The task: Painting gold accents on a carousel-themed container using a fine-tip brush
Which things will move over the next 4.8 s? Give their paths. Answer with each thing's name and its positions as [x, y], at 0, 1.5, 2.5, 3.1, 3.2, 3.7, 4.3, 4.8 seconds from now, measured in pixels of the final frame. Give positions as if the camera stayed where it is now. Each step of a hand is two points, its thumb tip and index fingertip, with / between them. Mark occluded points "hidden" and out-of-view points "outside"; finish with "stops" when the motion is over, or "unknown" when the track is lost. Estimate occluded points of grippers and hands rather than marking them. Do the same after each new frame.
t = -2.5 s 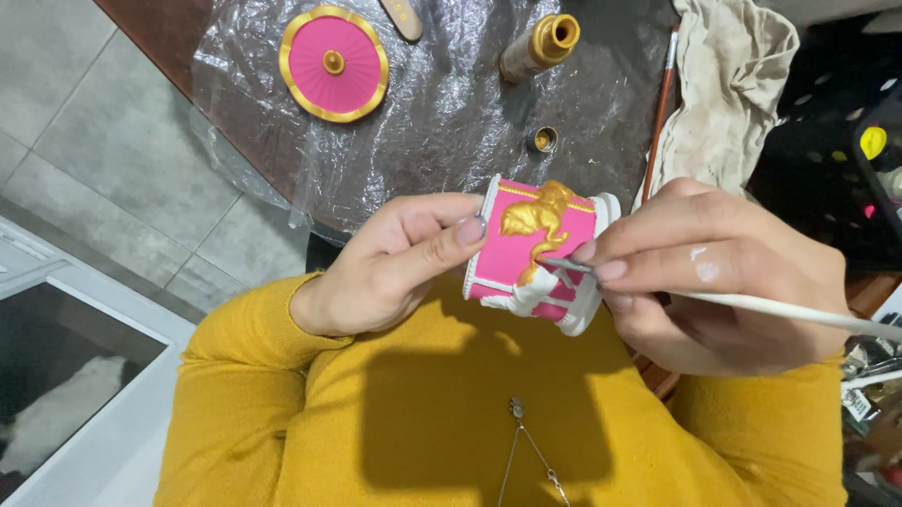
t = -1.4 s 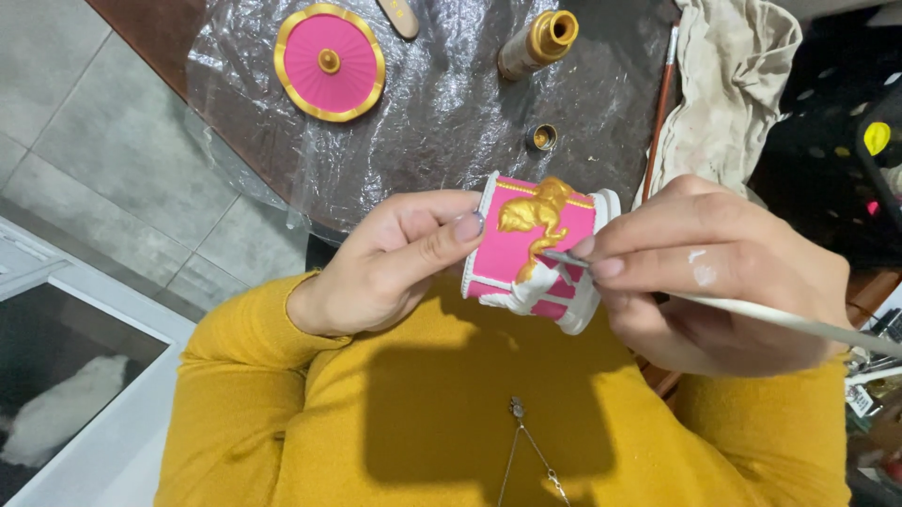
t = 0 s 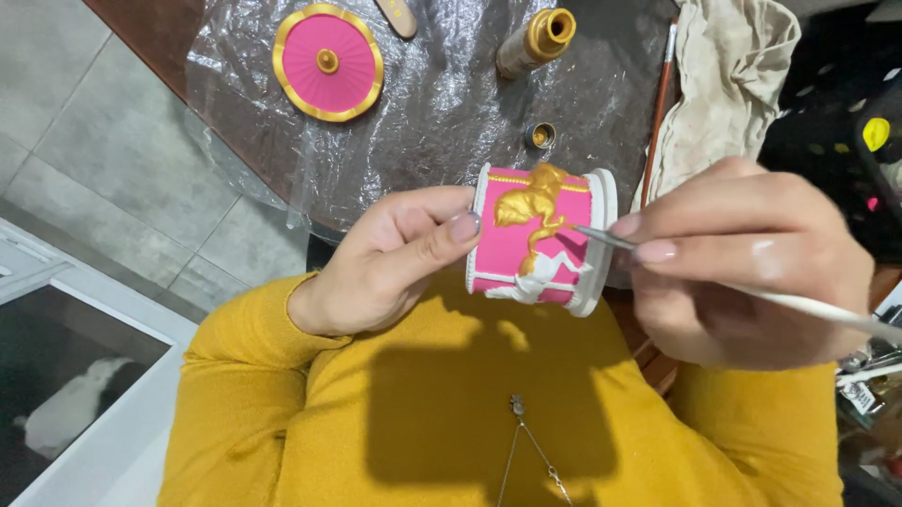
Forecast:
pink carousel container: [540, 237] [501, 166] [498, 168] [487, 183] [482, 186] [482, 194] stops
white fine-tip paintbrush: [761, 293] [662, 365] [653, 364] [691, 354] [691, 357] [683, 354] [682, 358] [689, 351]
left hand: [473, 228]/[505, 238] [488, 270]/[485, 246] [485, 271]/[487, 237] [493, 286]/[488, 257] [493, 289]/[491, 261] [489, 296]/[494, 275] stops
right hand: [643, 283]/[653, 255] [602, 305]/[603, 303] [602, 306]/[594, 300] [626, 292]/[634, 308] [628, 298]/[630, 310] [622, 290]/[622, 308] [623, 293]/[622, 311] [630, 293]/[628, 304]

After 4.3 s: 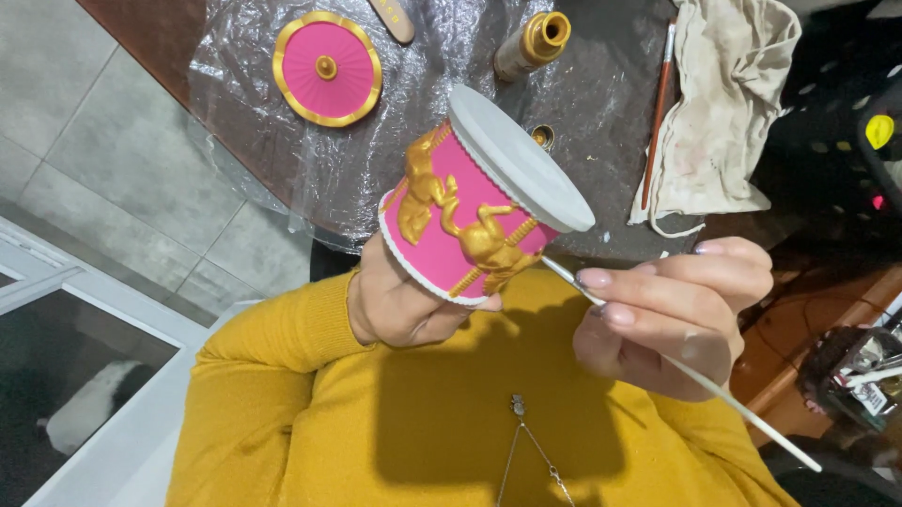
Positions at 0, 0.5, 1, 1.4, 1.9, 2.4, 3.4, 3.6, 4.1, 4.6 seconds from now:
pink carousel container: [478, 199] [476, 201] [478, 202] [476, 196] [476, 195] [478, 193] [484, 181] stops
white fine-tip paintbrush: [676, 362] [684, 355] [688, 359] [686, 354] [677, 364] [659, 378] [695, 267] [695, 271] [653, 345] [649, 337]
left hand: [484, 299]/[491, 277] [490, 301]/[486, 278] [487, 306]/[491, 284] [483, 301]/[484, 282] [481, 301]/[480, 285] [483, 300]/[477, 260] [465, 287]/[471, 256] [459, 281]/[469, 255] [456, 267]/[459, 252] [458, 269]/[457, 257]
right hand: [618, 295]/[616, 314] [625, 295]/[622, 307] [628, 297]/[625, 305] [621, 300]/[629, 304] [610, 302]/[612, 316] [612, 330]/[590, 319] [621, 259]/[625, 260] [623, 260]/[627, 262] [604, 297]/[607, 306] [620, 283]/[607, 305]

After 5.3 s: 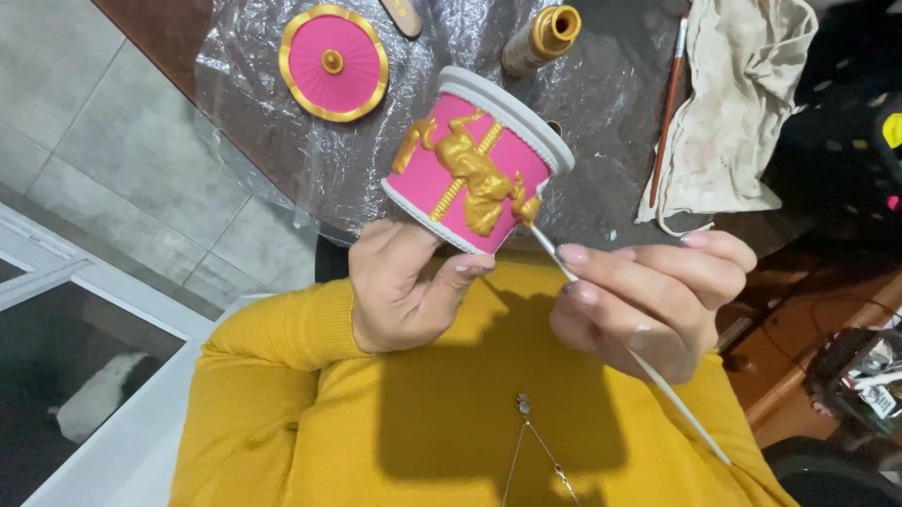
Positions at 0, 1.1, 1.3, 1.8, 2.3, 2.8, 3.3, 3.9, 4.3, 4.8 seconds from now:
pink carousel container: [476, 162] [480, 162] [484, 164] [477, 158] [463, 173] [471, 174] [502, 184] [503, 173] stops
white fine-tip paintbrush: [629, 346] [630, 346] [645, 329] [768, 317] [633, 160] [630, 162] [731, 250] [661, 315] [652, 314] [647, 317]
left hand: [483, 263]/[477, 232] [476, 251]/[470, 240] [474, 253]/[469, 249] [450, 246]/[459, 222] [405, 194]/[434, 148] [417, 195]/[441, 146] [473, 221]/[485, 159] [497, 243]/[499, 191] stops
right hand: [589, 292]/[581, 288] [587, 293]/[579, 289] [592, 290]/[598, 284] [703, 260]/[712, 267] [597, 149]/[594, 145] [588, 151]/[584, 149] [669, 238]/[667, 226] [584, 271]/[580, 258] [576, 271]/[576, 258] [574, 276]/[570, 260]

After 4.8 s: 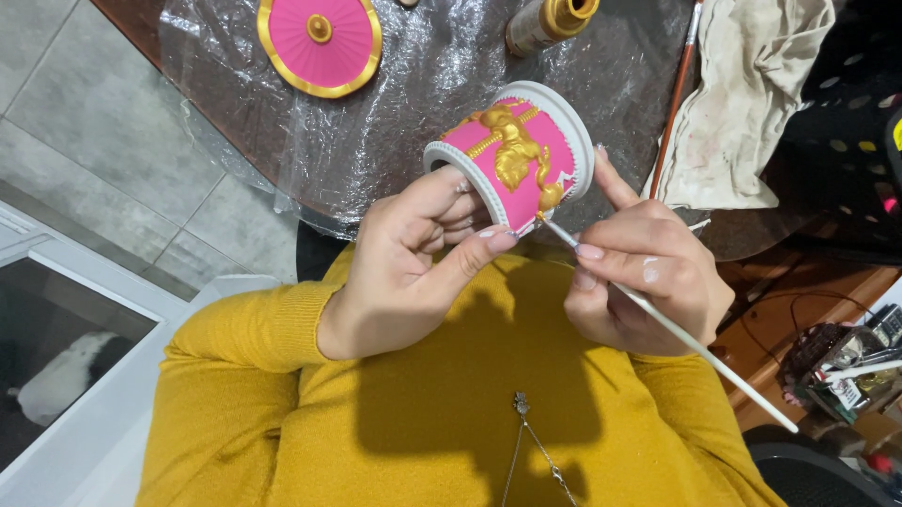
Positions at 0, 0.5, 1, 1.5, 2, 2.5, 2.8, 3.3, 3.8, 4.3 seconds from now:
pink carousel container: [510, 158] [512, 156] [515, 160] [516, 163] [522, 167] [529, 168] stops
white fine-tip paintbrush: [665, 321] [667, 321] [676, 328] [676, 327] [681, 328] [722, 312] [731, 277] [675, 326] [680, 328] [703, 327]
left hand: [510, 237]/[514, 181] [513, 236]/[517, 184] [510, 236]/[516, 187] [510, 234]/[518, 171] [506, 232]/[517, 163] stops
right hand: [586, 273]/[586, 256] [588, 274]/[586, 256] [596, 277]/[591, 264] [599, 275]/[595, 266] [603, 275]/[598, 259] [629, 262]/[635, 255] [635, 244]/[642, 239] [602, 272]/[599, 251] [612, 277]/[601, 261] [621, 279]/[613, 269]

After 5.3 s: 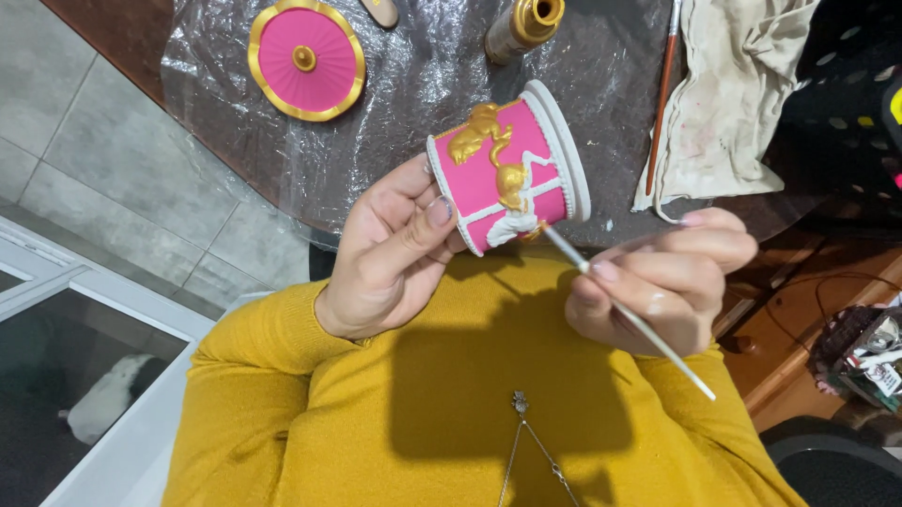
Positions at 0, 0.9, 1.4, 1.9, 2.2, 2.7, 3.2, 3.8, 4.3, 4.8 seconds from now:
pink carousel container: [507, 168] [496, 161] [558, 258] [533, 247] [410, 246] [429, 242] [435, 224] [450, 223] [513, 230] [507, 262]
white fine-tip paintbrush: [627, 311] [770, 269] [665, 218] [677, 243] [689, 120] [615, 119] [607, 119] [662, 107] outside outside
left hand: [447, 211]/[476, 140] [443, 203]/[469, 137] [507, 252]/[545, 211] [504, 295]/[510, 160] [332, 260]/[440, 165] [361, 232]/[455, 177] [375, 201]/[469, 179] [386, 218]/[470, 161] [465, 269]/[532, 136] [494, 327]/[537, 170]
right hand: [585, 276]/[594, 268] [724, 259]/[758, 212] [595, 300]/[606, 176] [587, 308]/[676, 177] [642, 116]/[627, 116] [554, 118]/[557, 120] [547, 117]/[547, 117] [590, 102]/[581, 100] [757, 209]/[747, 188] [701, 285]/[677, 263]

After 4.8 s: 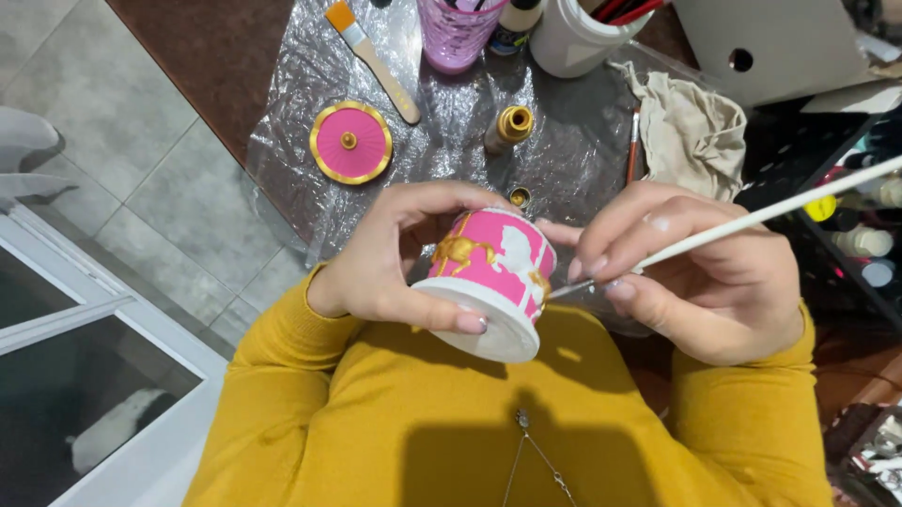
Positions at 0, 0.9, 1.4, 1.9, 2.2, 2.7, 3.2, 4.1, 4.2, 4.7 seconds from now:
pink carousel container: [488, 282] [484, 275] [480, 275] [482, 278] [482, 278] [480, 279] [479, 277] [445, 254] stops
white fine-tip paintbrush: [733, 225] [716, 215] [707, 248] [712, 273] [714, 279] [714, 287] [716, 296] [581, 188] [573, 193] [559, 199]
left hand: [477, 329]/[510, 219] [484, 322]/[509, 217] [490, 332]/[510, 221] [491, 336]/[508, 221] [490, 335]/[510, 223] [487, 335]/[509, 223] [483, 326]/[504, 221] [421, 283]/[450, 195] [421, 284]/[450, 195] [427, 289]/[455, 199]
right hand: [615, 284]/[600, 271] [604, 272]/[588, 260] [593, 287]/[576, 282] [609, 306]/[574, 297] [607, 308]/[574, 300] [609, 310]/[576, 306] [605, 315]/[571, 309] [546, 187]/[546, 186] [540, 190]/[541, 190] [534, 192]/[537, 196]

